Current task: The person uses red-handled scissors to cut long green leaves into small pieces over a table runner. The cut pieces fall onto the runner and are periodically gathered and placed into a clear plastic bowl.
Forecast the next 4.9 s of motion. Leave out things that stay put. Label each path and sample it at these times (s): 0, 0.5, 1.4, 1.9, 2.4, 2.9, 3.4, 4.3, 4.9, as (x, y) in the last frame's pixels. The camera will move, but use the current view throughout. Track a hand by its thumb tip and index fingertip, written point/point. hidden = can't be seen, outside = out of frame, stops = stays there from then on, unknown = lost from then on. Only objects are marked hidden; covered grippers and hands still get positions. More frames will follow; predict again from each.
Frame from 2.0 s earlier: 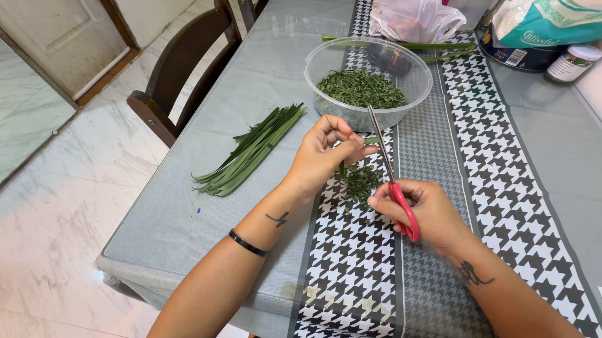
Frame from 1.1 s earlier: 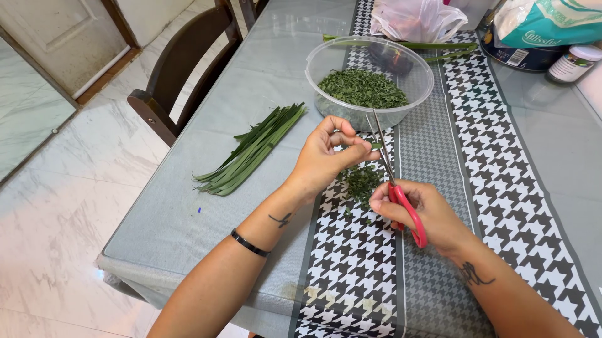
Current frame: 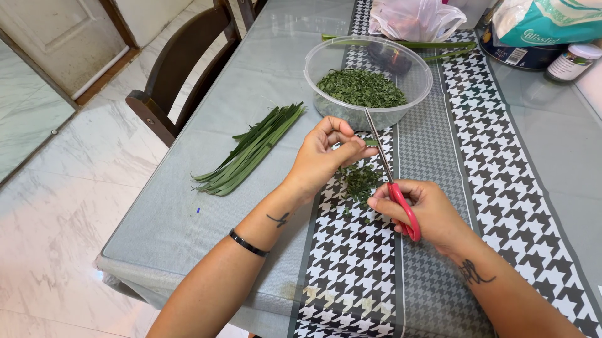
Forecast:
left hand: (356, 142)/(350, 133) (362, 146)/(351, 134) (367, 152)/(356, 138) (358, 143)/(353, 133) (363, 146)/(355, 136) (363, 149)/(354, 136) (359, 143)/(353, 133) (363, 148)/(355, 136) (359, 143)/(353, 133)

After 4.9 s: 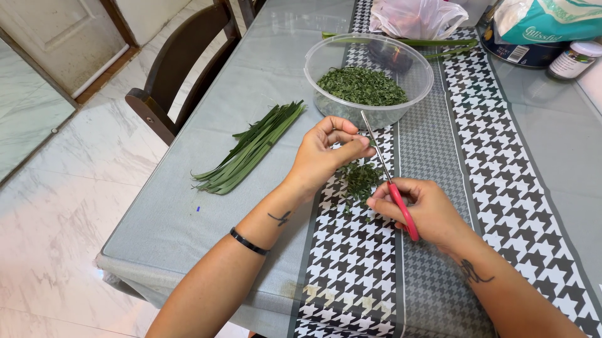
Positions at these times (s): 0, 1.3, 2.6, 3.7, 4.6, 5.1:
red-handled scissors: (391, 182) (393, 185) (417, 168) (392, 183) (400, 176) (395, 178)
long green leaf: (366, 141) (367, 143) (381, 174) (369, 142) hidden hidden
left hand: (359, 142)/(353, 132) (363, 146)/(353, 131) (375, 175)/(374, 162) (356, 140)/(344, 131) (367, 181)/(366, 176) (267, 131)/(269, 128)
right hand: (372, 203)/(373, 202) (374, 206)/(373, 206) (392, 184)/(393, 174) (371, 206)/(370, 203) (380, 196)/(383, 193) (376, 199)/(380, 193)

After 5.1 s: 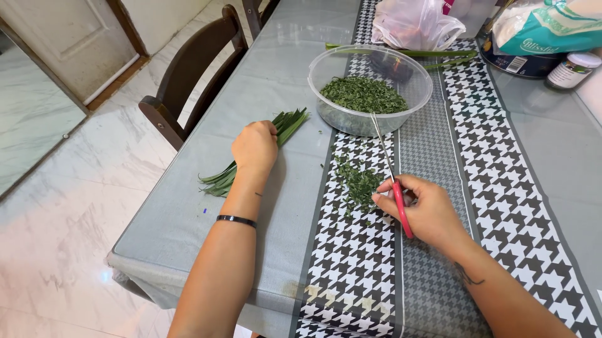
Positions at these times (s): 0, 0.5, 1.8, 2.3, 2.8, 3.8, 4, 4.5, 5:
long green leaf: hidden (283, 121) (343, 130) (351, 139) (348, 139) (351, 142) (350, 140) (354, 143) (354, 143)
left hand: (271, 136)/(273, 133) (274, 133)/(272, 132) (340, 133)/(340, 127) (346, 141)/(345, 135) (343, 140)/(342, 135) (347, 142)/(345, 138) (345, 142)/(344, 136) (348, 144)/(346, 139) (350, 145)/(348, 140)

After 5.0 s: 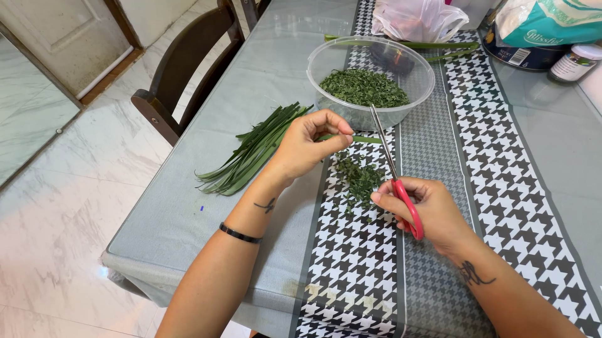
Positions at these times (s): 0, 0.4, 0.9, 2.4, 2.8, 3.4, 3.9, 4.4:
red-handled scissors: (396, 179) (395, 179) (394, 181) (389, 186) (389, 185) (386, 186) (384, 188) (393, 183)
right hand: (377, 197)/(378, 202) (375, 196)/(377, 201) (373, 198)/(375, 202) (371, 204)/(372, 206) (372, 204)/(372, 206) (369, 205)/(369, 207) (367, 207)/(367, 209) (374, 200)/(372, 203)

